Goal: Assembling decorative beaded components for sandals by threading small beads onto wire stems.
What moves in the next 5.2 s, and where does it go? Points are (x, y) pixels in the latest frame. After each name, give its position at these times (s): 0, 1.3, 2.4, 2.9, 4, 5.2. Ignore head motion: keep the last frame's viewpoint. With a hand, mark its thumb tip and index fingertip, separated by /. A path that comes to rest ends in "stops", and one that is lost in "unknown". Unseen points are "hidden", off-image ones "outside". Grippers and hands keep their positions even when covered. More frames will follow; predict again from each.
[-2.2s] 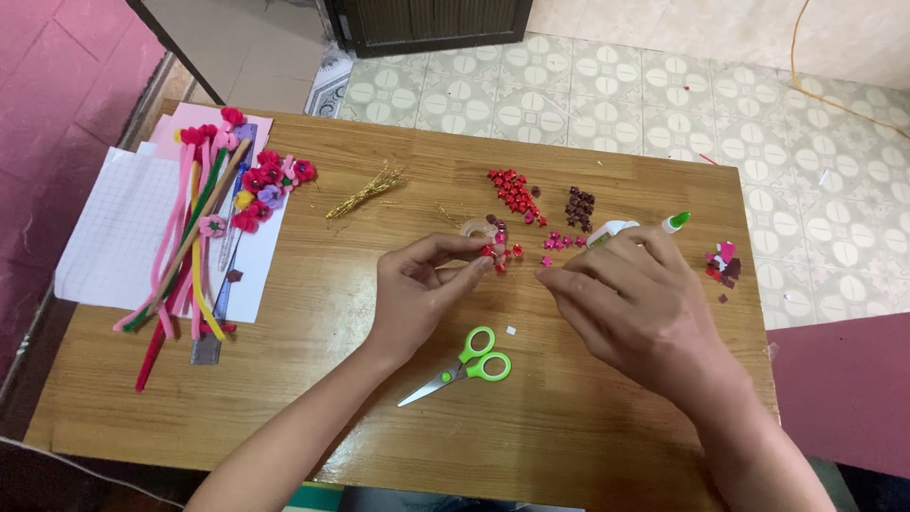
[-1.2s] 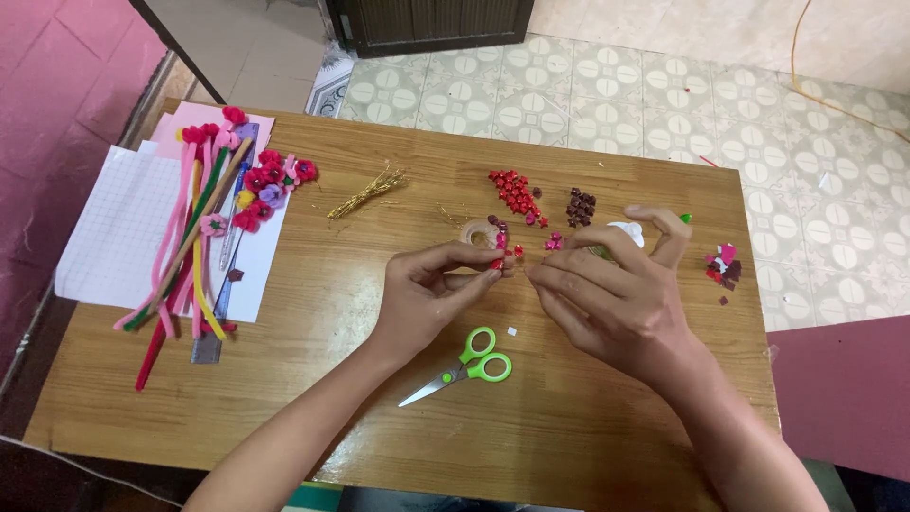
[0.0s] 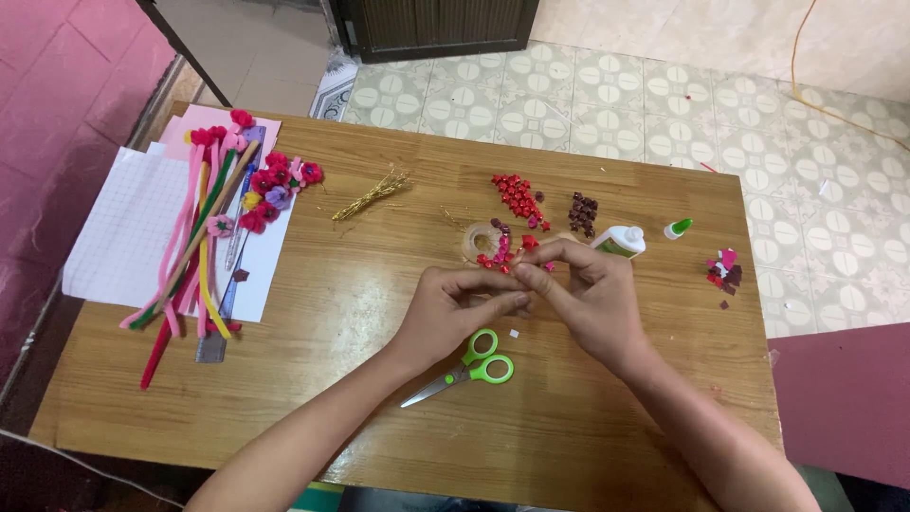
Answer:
bundle of gold wire stems: (373, 196) (373, 196) (373, 196) (373, 196) (373, 196) (370, 174)
red bead on a wire stem: hidden (538, 273) (511, 234) hidden hidden hidden
left hand: (525, 303)/(530, 284) (499, 275)/(505, 274) (477, 267)/(474, 205) (485, 269)/(476, 210) (391, 194)/(381, 181) (366, 183)/(364, 180)
right hand: (515, 269)/(514, 261) (543, 282)/(538, 274) (512, 240)/(517, 233) (509, 236)/(511, 225) (721, 191)/(723, 157) (677, 217)/(655, 189)

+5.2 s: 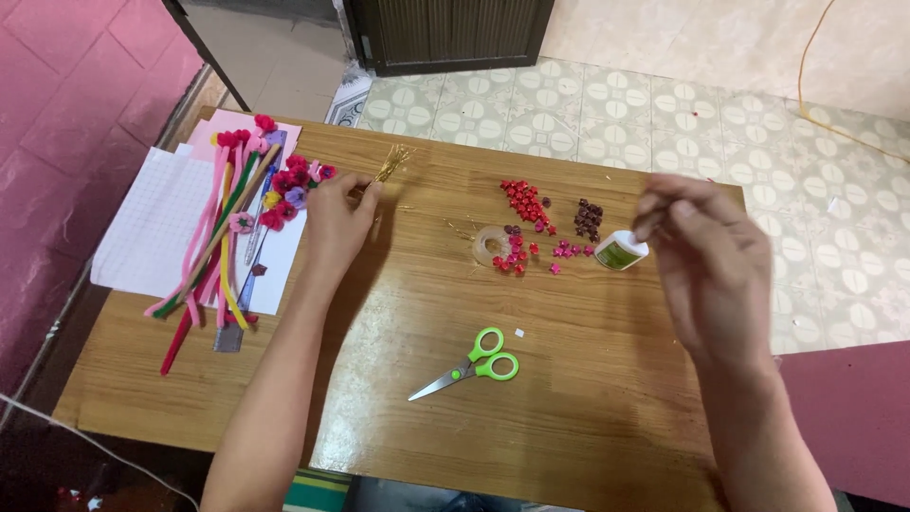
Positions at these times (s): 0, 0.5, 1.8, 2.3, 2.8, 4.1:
bundle of gold wire stems: (387, 169) (415, 198) (395, 199) (393, 195) (399, 193) (388, 205)
left hand: (379, 186)/(377, 184) (415, 203)/(420, 199) (401, 207)/(404, 202) (398, 199)/(402, 196) (387, 196)/(394, 194) (534, 213)/(538, 215)
right hand: (673, 217)/(653, 190) (442, 191)/(442, 188) (420, 195)/(421, 187) (404, 198)/(411, 191) (440, 117)/(435, 111) (837, 163)/(837, 156)

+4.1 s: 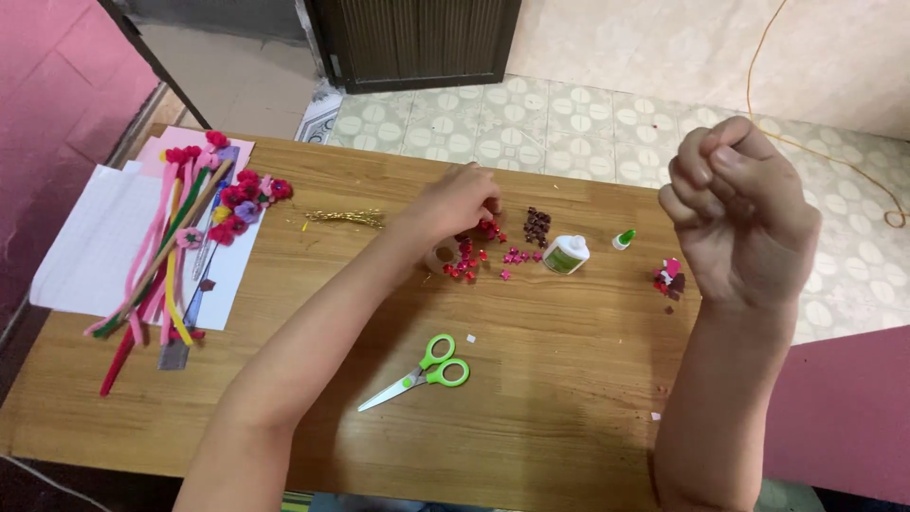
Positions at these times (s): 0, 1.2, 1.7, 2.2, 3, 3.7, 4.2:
small red bead: hidden (448, 223) (420, 249) (419, 251) (420, 250) (420, 243) (417, 242)
single gold wire stem: hidden (494, 219) (425, 250) hidden hidden hidden hidden
left hand: (484, 221)/(489, 223) (439, 231)/(453, 208) (414, 252)/(425, 235) stops
right hand: (719, 164)/(718, 158) (500, 231)/(503, 220) (438, 257)/(430, 247) (430, 254)/(415, 246) (429, 251)/(419, 254) (429, 252)/(426, 246) (431, 249)/(425, 242)

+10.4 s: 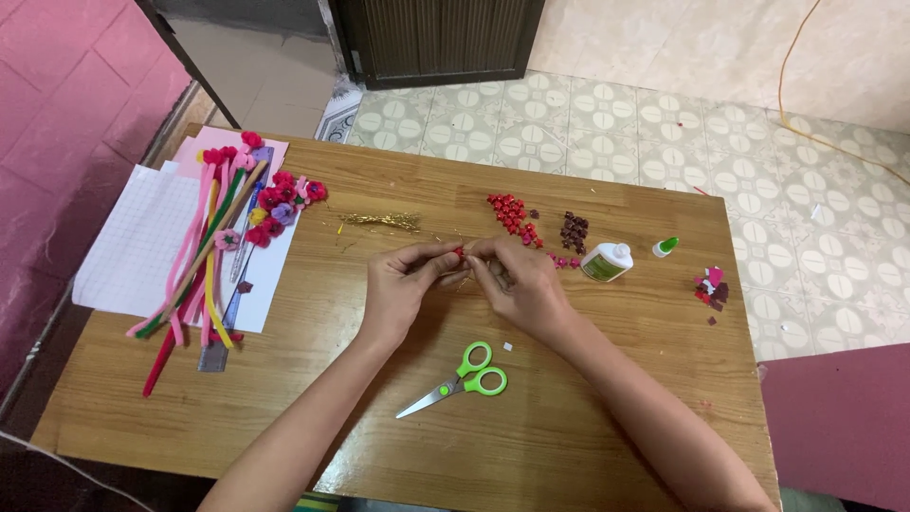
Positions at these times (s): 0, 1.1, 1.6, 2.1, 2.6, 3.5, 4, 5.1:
small red bead: (459, 252) (460, 251) (449, 242) (456, 247) (444, 232) (444, 234) (441, 232) (451, 237)
single gold wire stem: hidden hidden (466, 239) (468, 250) (467, 236) (467, 237) (478, 238) (665, 226)
left hand: (464, 256)/(463, 242) (462, 256)/(465, 244) (448, 246)/(448, 234) (458, 252)/(459, 241) (442, 238)/(442, 225) (442, 238)/(444, 225) (437, 236)/(442, 223) (447, 242)/(453, 233)
right hand: (472, 256)/(469, 250) (470, 253)/(467, 251) (477, 249)/(480, 233) (474, 249)/(471, 250) (483, 245)/(482, 229) (491, 236)/(480, 231) (493, 236)/(489, 229) (674, 225)/(672, 229)

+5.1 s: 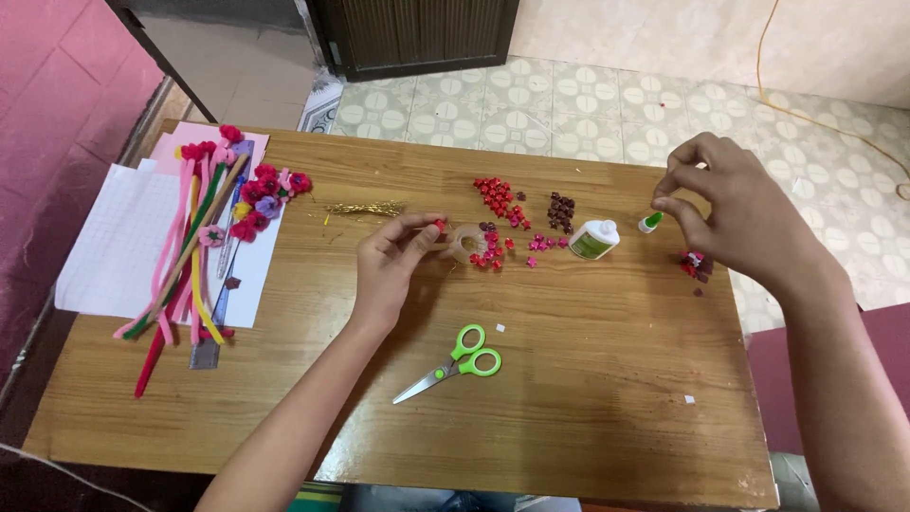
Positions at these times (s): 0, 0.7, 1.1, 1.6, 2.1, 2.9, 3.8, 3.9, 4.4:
single gold wire stem: (651, 203) (611, 224) (638, 212) (617, 222) hidden hidden (470, 239) stops
right hand: (660, 202)/(658, 205) (622, 222)/(623, 216) (657, 208)/(649, 208) (628, 225)/(628, 214) (654, 216)/(642, 210) (559, 218)/(560, 215) (478, 238)/(480, 237) stops

